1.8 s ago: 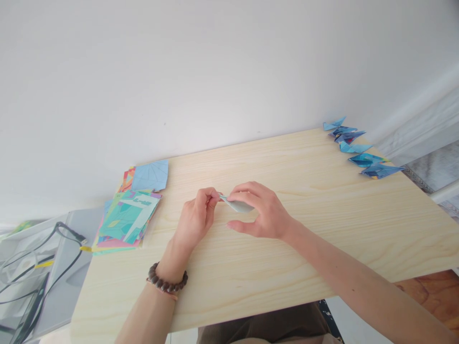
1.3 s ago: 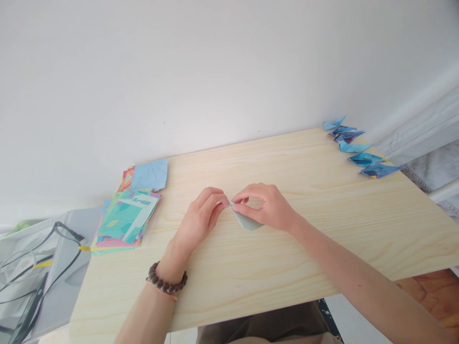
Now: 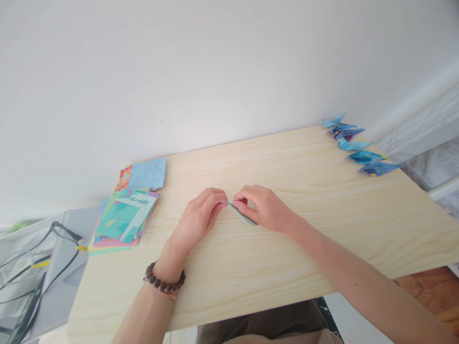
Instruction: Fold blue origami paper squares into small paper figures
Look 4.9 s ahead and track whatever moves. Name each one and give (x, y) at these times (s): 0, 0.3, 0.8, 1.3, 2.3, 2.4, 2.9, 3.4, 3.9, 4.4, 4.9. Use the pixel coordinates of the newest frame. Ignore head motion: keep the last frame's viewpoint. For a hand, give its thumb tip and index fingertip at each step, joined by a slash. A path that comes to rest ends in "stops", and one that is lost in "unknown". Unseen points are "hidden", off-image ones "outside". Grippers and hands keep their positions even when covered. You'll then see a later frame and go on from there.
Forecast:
light blue and teal origami paper: (243, 214) (244, 215) (238, 198) (239, 194) (241, 199) (240, 199) (241, 200) (232, 204) (239, 213) (237, 199) (237, 200)
left hand: (222, 206)/(227, 206) (224, 208)/(227, 207) (218, 199)/(218, 191) (217, 201)/(221, 196) (218, 204)/(222, 199) (219, 204)/(221, 197) (218, 199)/(219, 198) (210, 197)/(218, 192) (224, 205)/(223, 191) (219, 200)/(214, 199) (219, 199)/(217, 197)
right hand: (238, 204)/(237, 207) (238, 205)/(237, 207) (240, 205)/(233, 196) (236, 201)/(234, 194) (238, 201)/(231, 198) (239, 201)/(232, 199) (238, 204)/(232, 199) (238, 198)/(237, 201) (235, 206)/(235, 207) (239, 203)/(234, 200) (239, 203)/(233, 200)

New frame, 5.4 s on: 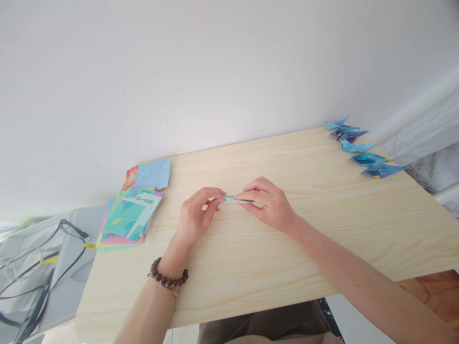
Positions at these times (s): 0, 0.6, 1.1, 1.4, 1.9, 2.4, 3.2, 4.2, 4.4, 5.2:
light blue and teal origami paper: (239, 200) (243, 198) (244, 195) (243, 193) (239, 191) (234, 193) (232, 195) (223, 206) (231, 213) (229, 201)
left hand: (220, 200)/(223, 200) (224, 201)/(217, 194) (223, 202)/(223, 199) (221, 205)/(225, 197) (214, 197)/(217, 195) (215, 197)/(215, 198) (217, 192)/(217, 195) (212, 197)/(233, 203) (227, 216)/(244, 211) (233, 213)/(233, 197)
right hand: (243, 202)/(235, 200) (241, 202)/(235, 197) (239, 203)/(238, 195) (240, 204)/(238, 187) (251, 183)/(241, 177) (249, 189)/(246, 192) (248, 185)/(254, 198) (236, 186)/(239, 194) (235, 188)/(232, 185) (229, 198)/(229, 192)

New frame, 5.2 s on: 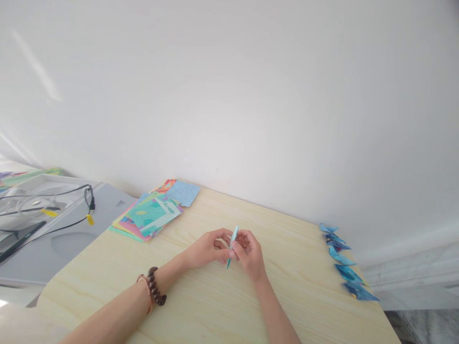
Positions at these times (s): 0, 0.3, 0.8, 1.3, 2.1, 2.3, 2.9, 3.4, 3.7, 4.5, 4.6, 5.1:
light blue and teal origami paper: (233, 245) (234, 244) (234, 240) (229, 235) (225, 234) (225, 233) (225, 237) (223, 238) (224, 238) (219, 237) (219, 237) (228, 234)
left hand: (234, 256)/(237, 243) (235, 253)/(239, 240) (233, 247)/(236, 234) (227, 241)/(232, 228) (221, 239)/(226, 228) (222, 238)/(225, 232) (220, 238)/(227, 227) (218, 240)/(228, 229) (221, 237)/(229, 226) (225, 234)/(225, 226) (225, 235)/(224, 227) (222, 227)/(233, 226)
right hand: (234, 243)/(235, 237) (235, 241)/(235, 237) (237, 241)/(236, 239) (233, 243)/(232, 240) (230, 242)/(229, 247) (231, 242)/(230, 247) (231, 243)/(228, 235) (230, 246)/(227, 233) (231, 244)/(229, 229) (230, 244)/(225, 229) (230, 244)/(225, 229) (237, 239)/(233, 226)

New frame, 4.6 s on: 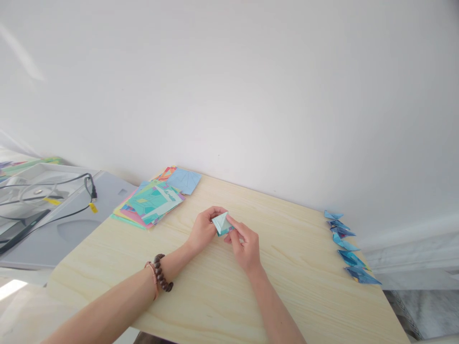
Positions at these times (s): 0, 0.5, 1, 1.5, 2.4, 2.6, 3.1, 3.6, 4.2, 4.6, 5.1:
light blue and teal origami paper: (222, 225) (231, 221) (230, 222) (232, 221) (232, 222) (232, 222) (231, 220) (231, 225) (231, 226) stops
left hand: (228, 222)/(227, 215) (225, 215)/(236, 214) (230, 216)/(236, 216) (233, 222)/(236, 217) (231, 221)/(234, 219) (229, 222)/(232, 218) (232, 232)/(231, 223) (232, 236)/(231, 227) (232, 230)/(232, 229) (231, 226)/(234, 225) (231, 223)/(235, 224)
right hand: (233, 231)/(228, 217) (240, 226)/(236, 214) (238, 225)/(237, 213) (240, 223)/(242, 216) (237, 226)/(239, 221) (238, 225)/(240, 221) (237, 225)/(240, 221) (236, 225)/(235, 225) stops

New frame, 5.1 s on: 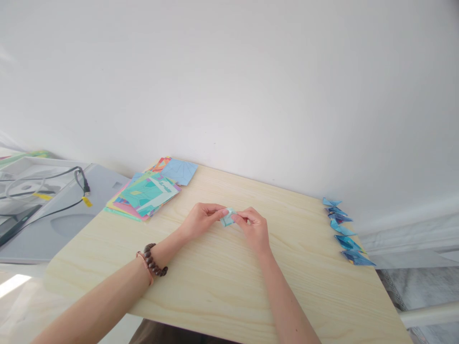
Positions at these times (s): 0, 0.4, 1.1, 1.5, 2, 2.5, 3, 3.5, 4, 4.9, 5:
left hand: (228, 213)/(233, 213) (228, 215)/(232, 213) (229, 214)/(231, 214) (229, 213)/(231, 213) (228, 213)/(230, 214) (228, 213)/(229, 214) (229, 213)/(231, 214) (227, 210)/(228, 211) (223, 203)/(224, 205) (229, 211)/(230, 205) (229, 211)/(232, 207)
right hand: (235, 216)/(234, 217) (237, 215)/(234, 215) (236, 215)/(233, 216) (235, 216)/(233, 215) (235, 215)/(233, 216) (235, 215)/(233, 216) (234, 216)/(232, 217) (232, 216)/(231, 214) (227, 220)/(231, 229) (229, 219)/(232, 222) (230, 218)/(232, 219)

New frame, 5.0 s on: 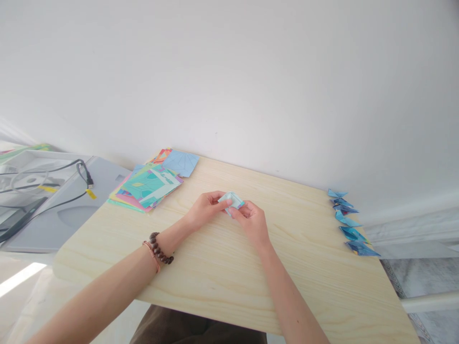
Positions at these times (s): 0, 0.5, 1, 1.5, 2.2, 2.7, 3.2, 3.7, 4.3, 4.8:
light blue and teal origami paper: (231, 203) (230, 210) (234, 203) (236, 202) (235, 209) (236, 212) (234, 215) (234, 215) (234, 216) (232, 218)
left hand: (232, 202)/(235, 199) (233, 203)/(235, 207) (236, 213)/(235, 206) (236, 215)/(232, 215) (230, 215)/(231, 203) (228, 213)/(234, 213) (225, 219)/(235, 214) (230, 217)/(232, 216) (230, 212)/(232, 210) (227, 210)/(224, 214)
right hand: (233, 209)/(235, 210) (236, 207)/(234, 209) (244, 202)/(239, 205) (247, 201)/(242, 205) (243, 206)/(244, 204) (243, 222)/(240, 212) (244, 218)/(239, 218) (245, 217)/(240, 219) (244, 211)/(243, 217) (242, 212)/(243, 218)

